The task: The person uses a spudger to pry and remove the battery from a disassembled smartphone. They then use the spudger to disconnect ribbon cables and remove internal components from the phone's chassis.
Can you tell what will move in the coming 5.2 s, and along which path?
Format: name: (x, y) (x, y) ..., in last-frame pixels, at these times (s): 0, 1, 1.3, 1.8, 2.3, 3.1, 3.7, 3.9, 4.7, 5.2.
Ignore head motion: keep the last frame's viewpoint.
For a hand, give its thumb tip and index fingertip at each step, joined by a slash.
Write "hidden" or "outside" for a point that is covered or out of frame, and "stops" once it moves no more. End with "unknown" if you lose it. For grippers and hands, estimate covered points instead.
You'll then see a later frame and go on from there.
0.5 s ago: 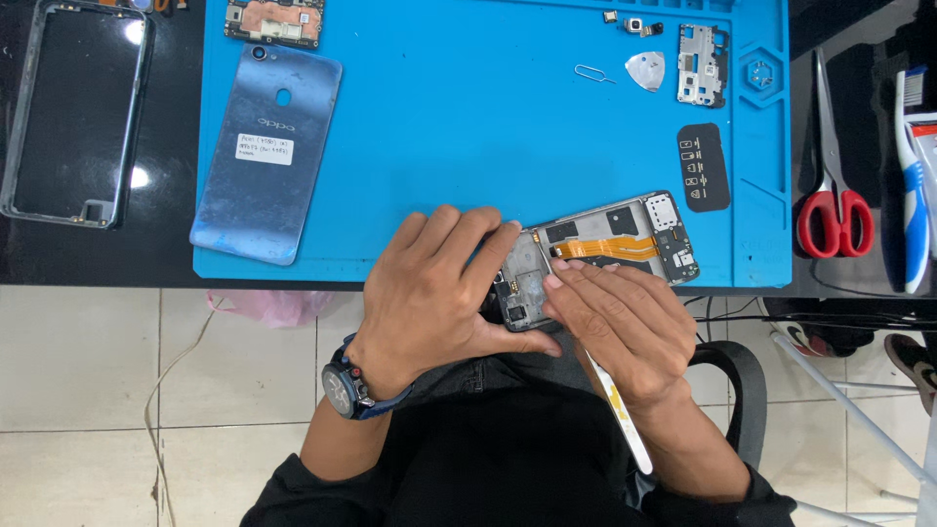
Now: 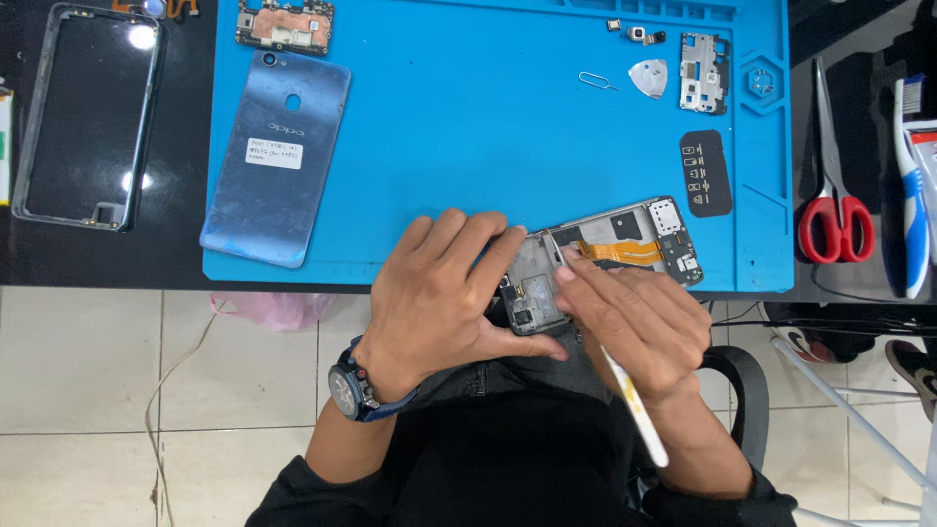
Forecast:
metal tweezers with yellow label: (616, 369) (729, 347) (781, 333) (748, 320) (747, 319) (823, 343) (768, 308) (694, 263) (662, 250) (662, 250)
left hand: (573, 365)/(515, 235) (527, 301)/(516, 209) (531, 304)/(533, 221) (532, 297)/(536, 243) (531, 297)/(535, 245) (532, 299)/(532, 233) stops
right hand: (557, 289)/(557, 273) (693, 342)/(678, 298) (734, 306)/(716, 286) (699, 303)/(676, 278) (688, 302)/(669, 275) (795, 332)/(805, 326) (733, 350)/(743, 346) (695, 267)/(704, 257) (671, 256)/(681, 255) (674, 256)/(677, 257)

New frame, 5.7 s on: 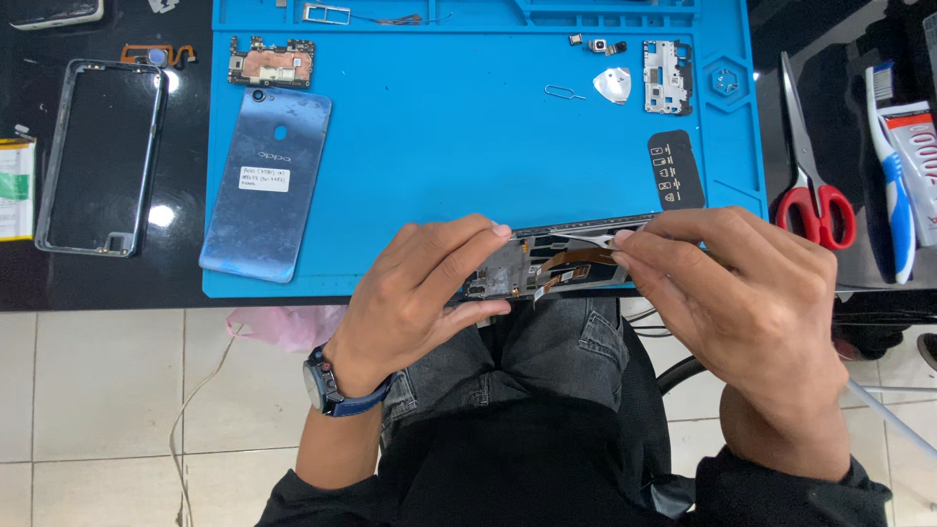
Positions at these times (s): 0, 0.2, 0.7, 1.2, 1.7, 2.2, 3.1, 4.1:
metal tweezers with yellow label: (611, 242) (609, 240) (597, 237) (627, 236) (614, 234) (603, 235) (586, 235) (632, 232)
right hand: (620, 244)/(624, 247) (618, 243)/(627, 243) (606, 240)/(609, 237) (631, 240)/(645, 237) (618, 242)/(626, 235) (615, 249)/(616, 231) (592, 236)/(599, 232) (619, 233)/(635, 220)

